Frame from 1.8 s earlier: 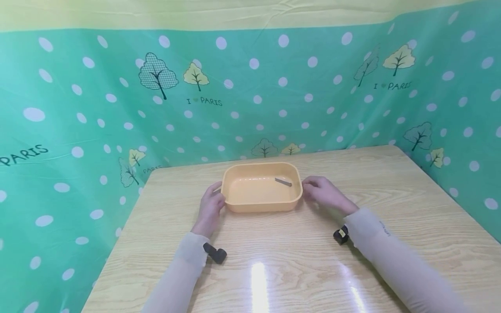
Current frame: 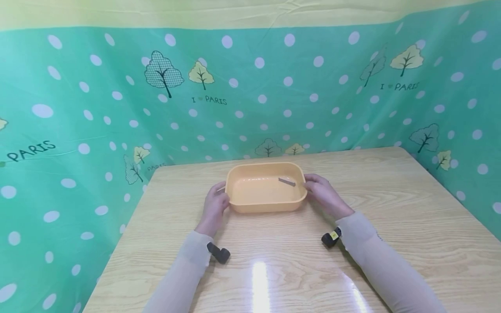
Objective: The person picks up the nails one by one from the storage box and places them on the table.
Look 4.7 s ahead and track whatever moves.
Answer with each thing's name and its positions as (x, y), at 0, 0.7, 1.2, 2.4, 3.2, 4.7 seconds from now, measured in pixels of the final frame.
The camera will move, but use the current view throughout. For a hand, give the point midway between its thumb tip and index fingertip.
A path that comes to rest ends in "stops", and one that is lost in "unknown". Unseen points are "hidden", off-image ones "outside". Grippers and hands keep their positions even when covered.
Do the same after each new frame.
left hand: (223, 191) (224, 192) (222, 178) (275, 176) (298, 191) (292, 188)

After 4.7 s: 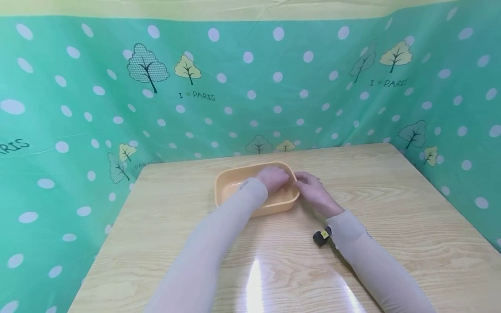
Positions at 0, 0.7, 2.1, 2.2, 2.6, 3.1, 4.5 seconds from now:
thin metal nail: hidden hidden hidden hidden (229, 180) (209, 184) (204, 196)
left hand: (283, 186) (289, 181) (242, 180) (239, 181) (224, 182) (206, 184) (205, 198)

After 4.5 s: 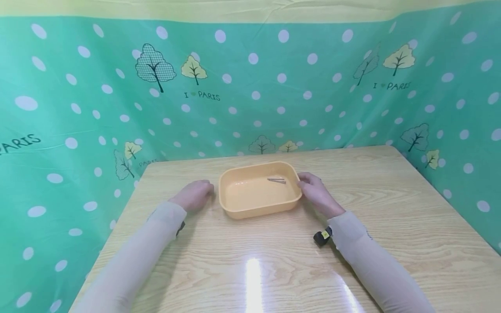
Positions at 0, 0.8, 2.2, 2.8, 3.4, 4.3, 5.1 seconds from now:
left hand: (209, 196) (208, 195) (233, 173) (251, 173) (266, 176) (278, 176) unknown

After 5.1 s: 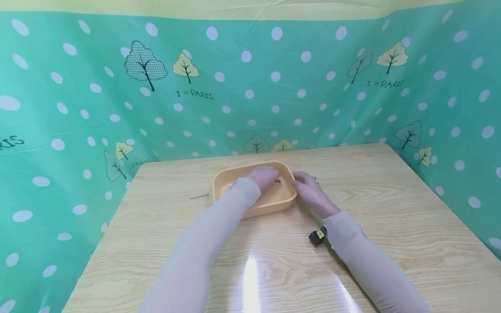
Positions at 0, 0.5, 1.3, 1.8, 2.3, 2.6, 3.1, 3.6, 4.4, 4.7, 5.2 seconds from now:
thin metal nail: hidden hidden hidden hidden (262, 175) (253, 175) (239, 177) (226, 182) (206, 193) (202, 198) (200, 200)

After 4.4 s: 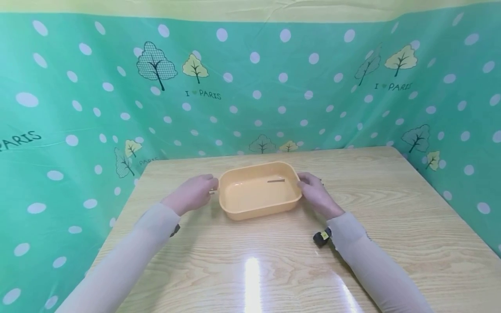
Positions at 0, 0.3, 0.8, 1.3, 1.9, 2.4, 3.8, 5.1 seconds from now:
thin metal nail: (212, 191) (208, 196) (206, 198) (206, 198) (205, 199) hidden hidden (202, 199)
left hand: (208, 193) (205, 197) (206, 200) (206, 200) (206, 201) (207, 197) (241, 177) (270, 179)

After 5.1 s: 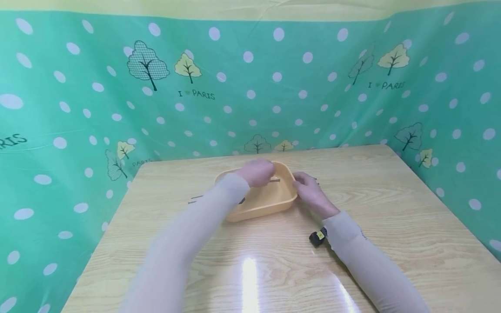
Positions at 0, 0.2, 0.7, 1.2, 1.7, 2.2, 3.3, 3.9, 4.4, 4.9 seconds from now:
thin metal nail: (274, 180) (274, 180) (274, 180) hidden hidden hidden hidden (273, 178) (268, 177) (261, 178)
left hand: (265, 179) (270, 180) (276, 178) (275, 183) (276, 186) (277, 187) (275, 184) (272, 180) (263, 181) (254, 180)

